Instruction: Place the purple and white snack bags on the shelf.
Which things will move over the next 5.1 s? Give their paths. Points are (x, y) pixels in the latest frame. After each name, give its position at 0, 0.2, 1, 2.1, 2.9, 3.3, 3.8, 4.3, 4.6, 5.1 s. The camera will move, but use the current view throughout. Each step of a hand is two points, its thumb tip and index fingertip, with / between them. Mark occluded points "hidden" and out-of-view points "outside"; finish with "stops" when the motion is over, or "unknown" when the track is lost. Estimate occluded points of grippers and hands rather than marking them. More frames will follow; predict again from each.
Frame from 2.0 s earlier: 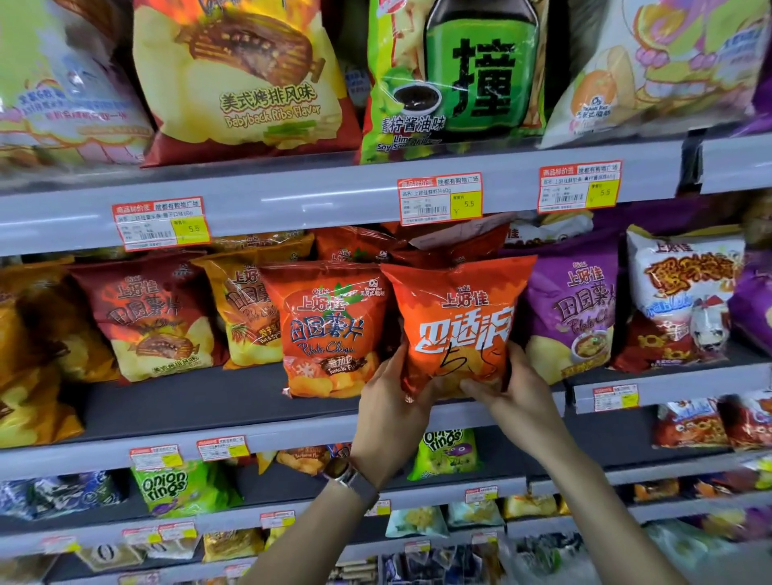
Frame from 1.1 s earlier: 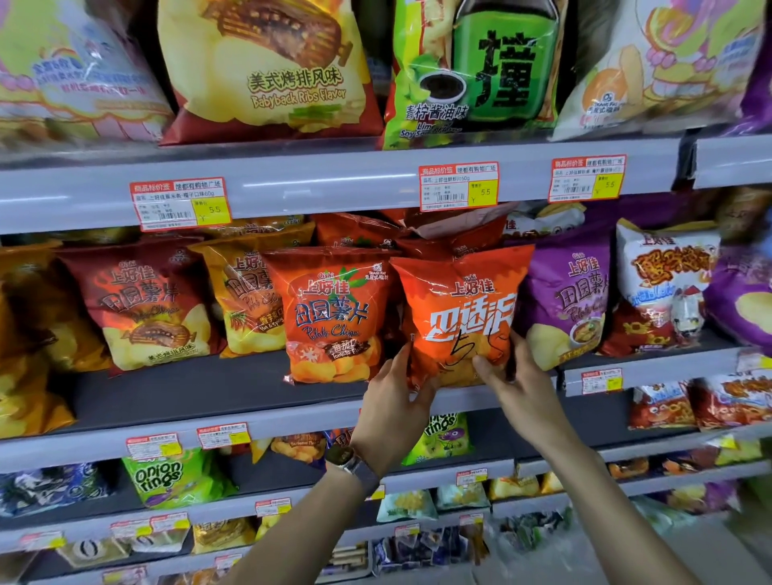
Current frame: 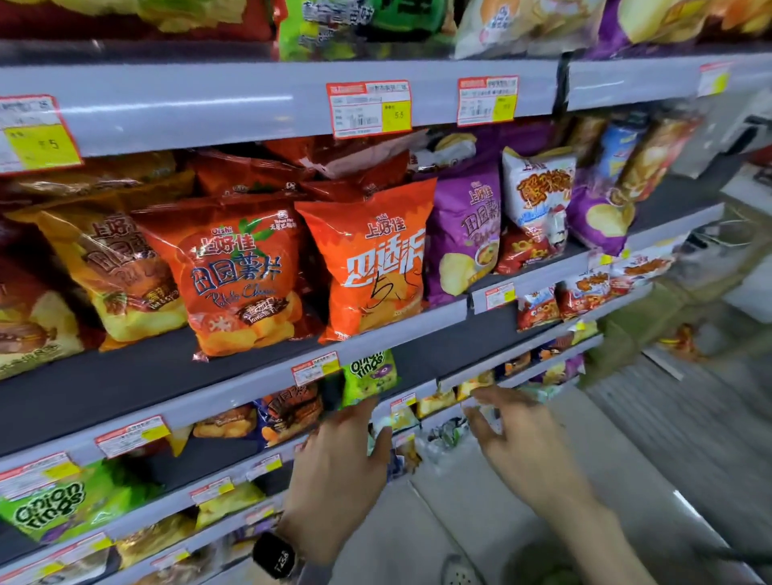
small purple chip bag: (464, 229) (464, 229) (464, 229) (492, 208) (475, 269) (471, 278) (513, 261) (572, 209) (562, 190) (547, 193)
white snack bag: (536, 207) (536, 207) (536, 207) (543, 201) (506, 208) (462, 216) (486, 190) (464, 226) stops
left hand: (391, 420)/(384, 387) (433, 424)/(420, 394) (492, 283)/(445, 242) (528, 222)/(469, 214) (516, 302)/(474, 292) (509, 315)/(464, 305) (543, 298)/(500, 282) (587, 238)/(546, 211) (576, 209)/(548, 196) (545, 223)/(508, 201)
right hand: (469, 411)/(471, 395) (487, 405)/(485, 383) (564, 267)/(565, 240) (552, 228)/(553, 208) (518, 237)/(518, 214) (481, 249)/(482, 224) (511, 240)/(504, 224) (583, 250)/(568, 226) (568, 225)/(567, 204) (557, 224)/(556, 204)

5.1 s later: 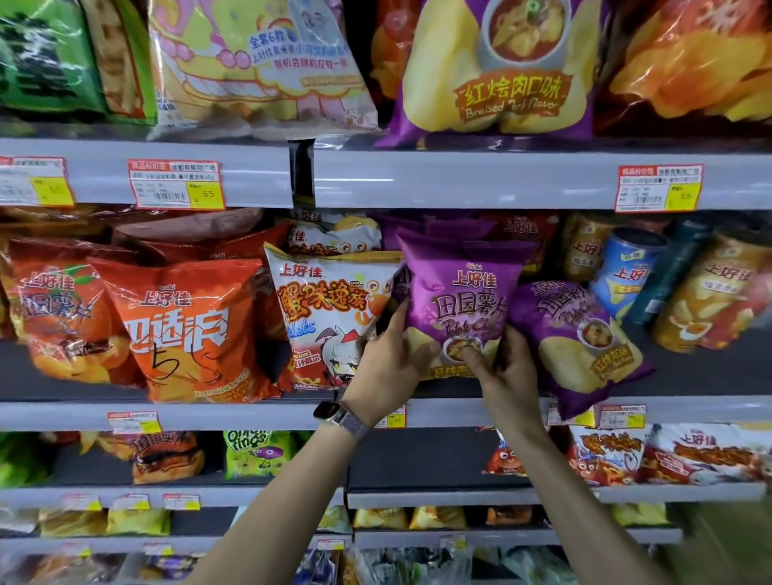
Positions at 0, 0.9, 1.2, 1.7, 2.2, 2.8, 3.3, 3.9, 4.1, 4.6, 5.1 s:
small purple chip bag: (461, 304) (449, 316) (451, 316) (475, 305) stops
large purple chip bag: (581, 344) (581, 344) (581, 344) (581, 344) (581, 344) (577, 341) (580, 313) (579, 315) (595, 339) (675, 339) outside
left hand: (437, 341)/(409, 301) (413, 363)/(395, 310) (415, 375)/(396, 329) (453, 396)/(433, 362) (617, 350)/(581, 339) (582, 330)/(549, 344) (613, 322)/(559, 281) (629, 355)/(591, 298) (654, 388)/(614, 327) (735, 452)/(723, 371) outside
right hand: (460, 347)/(484, 321) (449, 370)/(483, 327) (451, 368)/(487, 322) (524, 369)/(525, 324) (670, 345)/(660, 311) (639, 337)/(602, 336) (619, 351)/(594, 337) (641, 365)/(619, 338) (674, 391)/(649, 358) outside outside

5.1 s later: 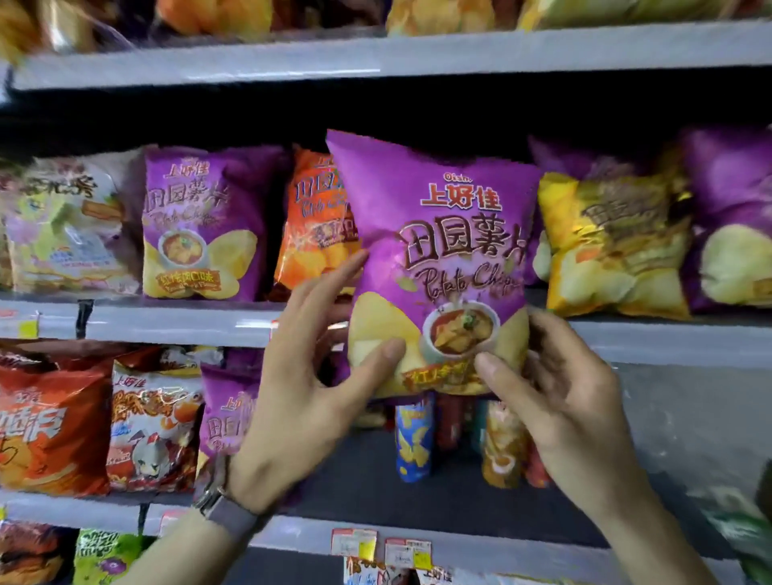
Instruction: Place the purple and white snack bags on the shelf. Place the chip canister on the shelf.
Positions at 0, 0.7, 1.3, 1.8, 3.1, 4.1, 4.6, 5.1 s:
large purple chip bag: (440, 271) (474, 214) (477, 224) (477, 223) (472, 276) stops
blue chip canister: (414, 440) (414, 440) (414, 440) (414, 440) (414, 440) (369, 406) (364, 399) (363, 399)
golden-orange chip canister: (503, 444) (503, 444) (503, 444) (503, 444) (503, 444) (495, 411) (419, 409) (406, 407)
left hand: (396, 336)/(363, 253) (434, 244)/(435, 185) (448, 256)/(439, 195) (449, 255)/(441, 193) (439, 485)/(429, 449) (380, 455)/(363, 435) (373, 448)/(352, 422) (373, 448)/(351, 423)
right hand: (486, 366)/(491, 317) (497, 259)/(513, 228) (506, 263)/(546, 201) (499, 267)/(538, 207) (532, 515)/(533, 474) (472, 447)/(509, 443) (396, 448)/(425, 436) (412, 452)/(442, 431)

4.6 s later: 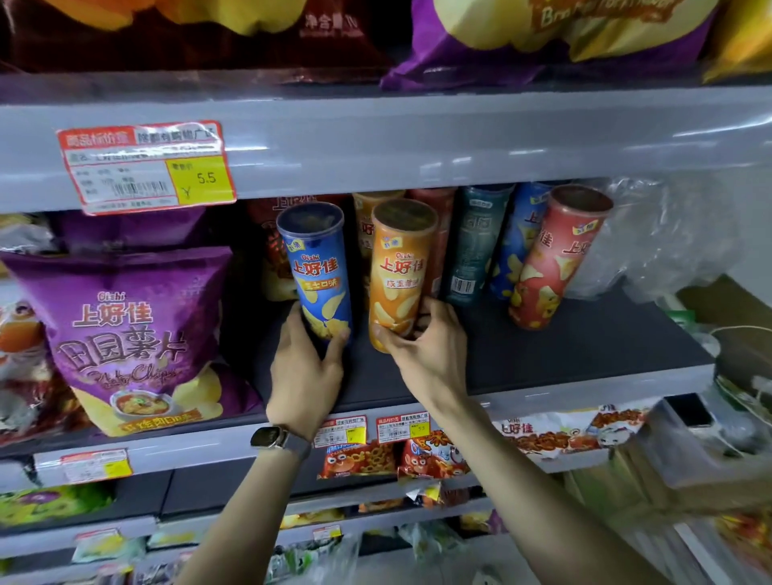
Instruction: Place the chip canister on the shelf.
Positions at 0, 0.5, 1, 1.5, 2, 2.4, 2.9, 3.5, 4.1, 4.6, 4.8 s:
blue chip canister: (317, 271) (316, 271) (317, 274) (317, 275) (317, 275) (298, 284) (459, 299) (549, 266) stops
golden-orange chip canister: (399, 275) (383, 275) (384, 275) (384, 275) (384, 275) (384, 275) (384, 275) (386, 276) (387, 274) (395, 270) (401, 273)
red chip canister: (557, 257) (557, 257) (556, 259) (468, 271) (439, 267) (437, 280) stops
left hand: (341, 330)/(305, 302) (341, 330)/(304, 302) (343, 333)/(308, 306) (340, 334)/(309, 307) (341, 332)/(309, 305) (333, 342)/(309, 319) (435, 372)/(413, 316) (396, 338)/(362, 302) (390, 335)/(365, 308) (391, 335)/(366, 307) (390, 337)/(370, 323)
right hand: (374, 327)/(406, 304) (396, 329)/(428, 295) (518, 305)/(578, 287) (439, 326)/(472, 311) (411, 321)/(451, 304) (432, 321)/(468, 296) (418, 367)/(455, 320) (529, 305)/(542, 280) (519, 315)/(549, 287) (531, 318)/(545, 289) (538, 322)/(546, 297)

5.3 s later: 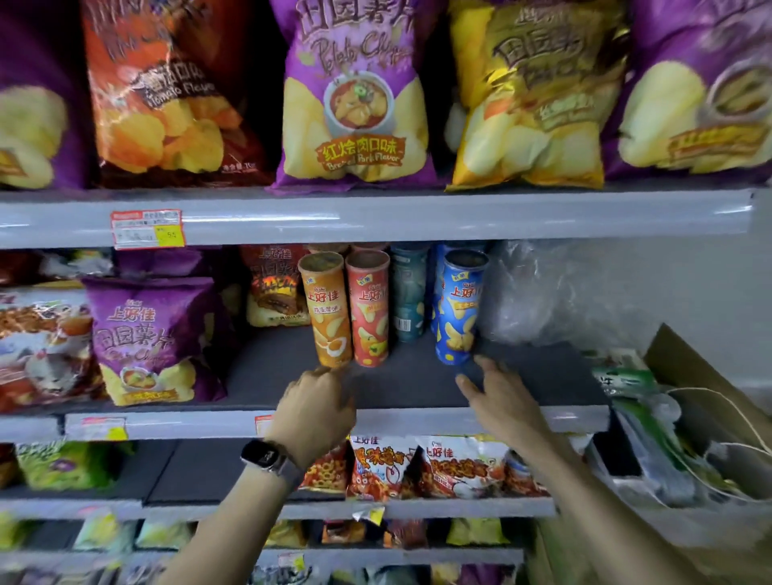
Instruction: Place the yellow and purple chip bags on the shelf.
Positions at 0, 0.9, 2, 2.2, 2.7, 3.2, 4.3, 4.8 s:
yellow chip bag: (534, 94) (534, 94) (591, 52) (586, 59) (500, 78) (646, 40) outside (746, 75)
large purple chip bag: (697, 87) (697, 87) outside (702, 43) (533, 77) (512, 77) stops
left hand: (343, 396)/(348, 380) (602, 87)/(524, 21) (676, 42)/(533, 29) (651, 71)/(527, 22) (565, 128)/(438, 21) (711, 81)/outside outside (754, 162)/(720, 121)
right hand: (461, 376)/(477, 358) outside outside (750, 62)/outside (564, 88)/(609, 55) (752, 14)/(706, 24) (748, 137)/(737, 116) (734, 134)/(720, 119)

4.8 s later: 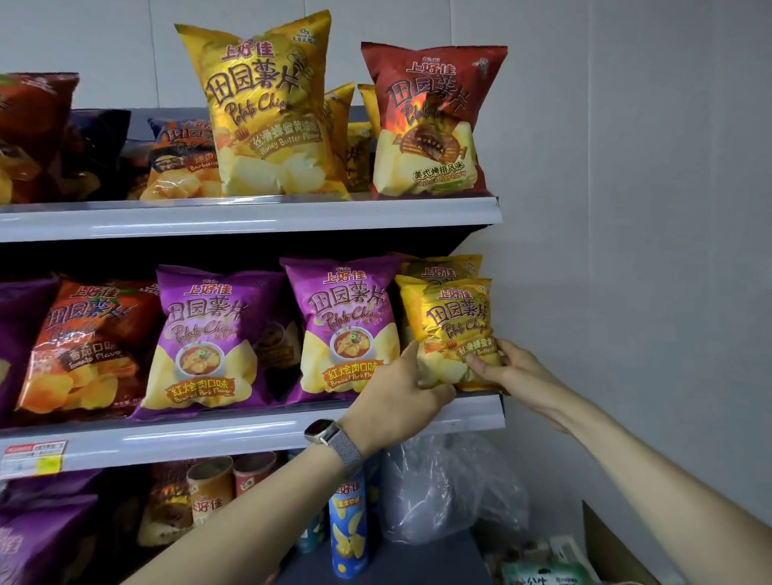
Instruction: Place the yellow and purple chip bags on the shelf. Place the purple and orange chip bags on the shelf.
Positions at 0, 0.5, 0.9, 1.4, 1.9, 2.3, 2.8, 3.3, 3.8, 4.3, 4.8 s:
large purple chip bag: (18, 344) (18, 344) (18, 344) (18, 344) (18, 344) (18, 344) outside outside outside outside outside
orange tomato chip bag: (90, 347) (90, 347) (90, 347) (90, 347) (90, 347) (90, 347) (79, 348) (95, 339) (55, 335) outside outside
left hand: (452, 386)/(437, 359) (434, 404)/(417, 371) (397, 420)/(405, 412) (240, 439)/(240, 410) outside outside outside outside outside outside outside
right hand: (461, 362)/(471, 346) (455, 360)/(468, 342) (485, 394)/(488, 364) (265, 423)/(281, 396) (47, 390)/(57, 360) (17, 363)/(135, 301) (56, 338)/(135, 292) (81, 327)/(145, 283) (34, 335)/(99, 280) outside outside

